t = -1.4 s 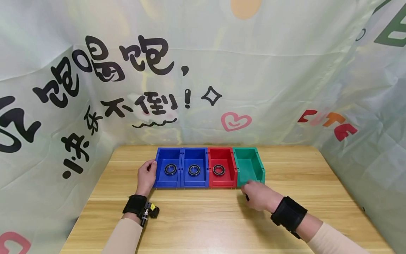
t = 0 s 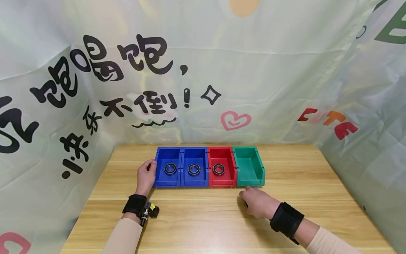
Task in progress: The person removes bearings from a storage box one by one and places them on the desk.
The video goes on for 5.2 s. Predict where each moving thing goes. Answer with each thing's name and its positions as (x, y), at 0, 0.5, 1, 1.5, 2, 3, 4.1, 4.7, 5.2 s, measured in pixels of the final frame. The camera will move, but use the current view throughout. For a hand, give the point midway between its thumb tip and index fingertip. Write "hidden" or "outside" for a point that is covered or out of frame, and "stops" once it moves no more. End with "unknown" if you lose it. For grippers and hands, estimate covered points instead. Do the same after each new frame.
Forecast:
right hand: (250, 207) (249, 207) (247, 207) (248, 207) (247, 207) (242, 204) (229, 189) (220, 180) (220, 176)

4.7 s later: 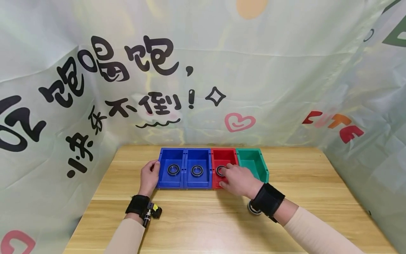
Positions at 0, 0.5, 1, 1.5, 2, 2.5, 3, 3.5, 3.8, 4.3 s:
right hand: (224, 182) (224, 178) (223, 177) (221, 175) stops

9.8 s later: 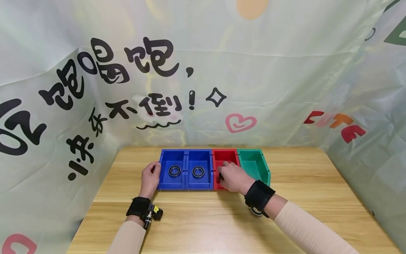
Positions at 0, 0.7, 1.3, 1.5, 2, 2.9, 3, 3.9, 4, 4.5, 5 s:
black and silver ball bearing: (221, 177) (222, 183) (222, 188) (222, 190) (223, 195) (225, 202) (225, 202) (225, 207) stops
right hand: (224, 180) (225, 185) (223, 191) (223, 192) (225, 197) (226, 205) (226, 206) (227, 210) (227, 211) stops

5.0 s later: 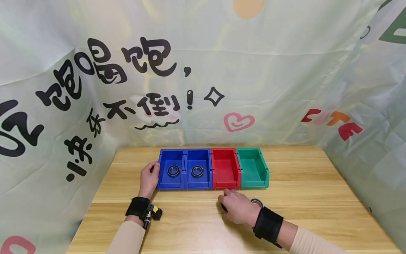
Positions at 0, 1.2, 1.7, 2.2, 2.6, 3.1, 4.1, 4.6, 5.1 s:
right hand: (227, 212) (226, 212) (226, 213) (223, 205) (222, 196) (222, 188) (227, 171) (232, 165) (237, 160)

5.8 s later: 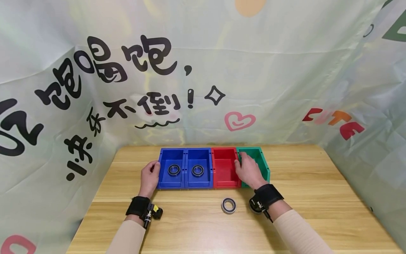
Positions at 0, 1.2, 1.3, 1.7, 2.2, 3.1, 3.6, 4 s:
left hand: (162, 162) (162, 162) (162, 163) (162, 162) (162, 162) (160, 159) (165, 155) (177, 155)

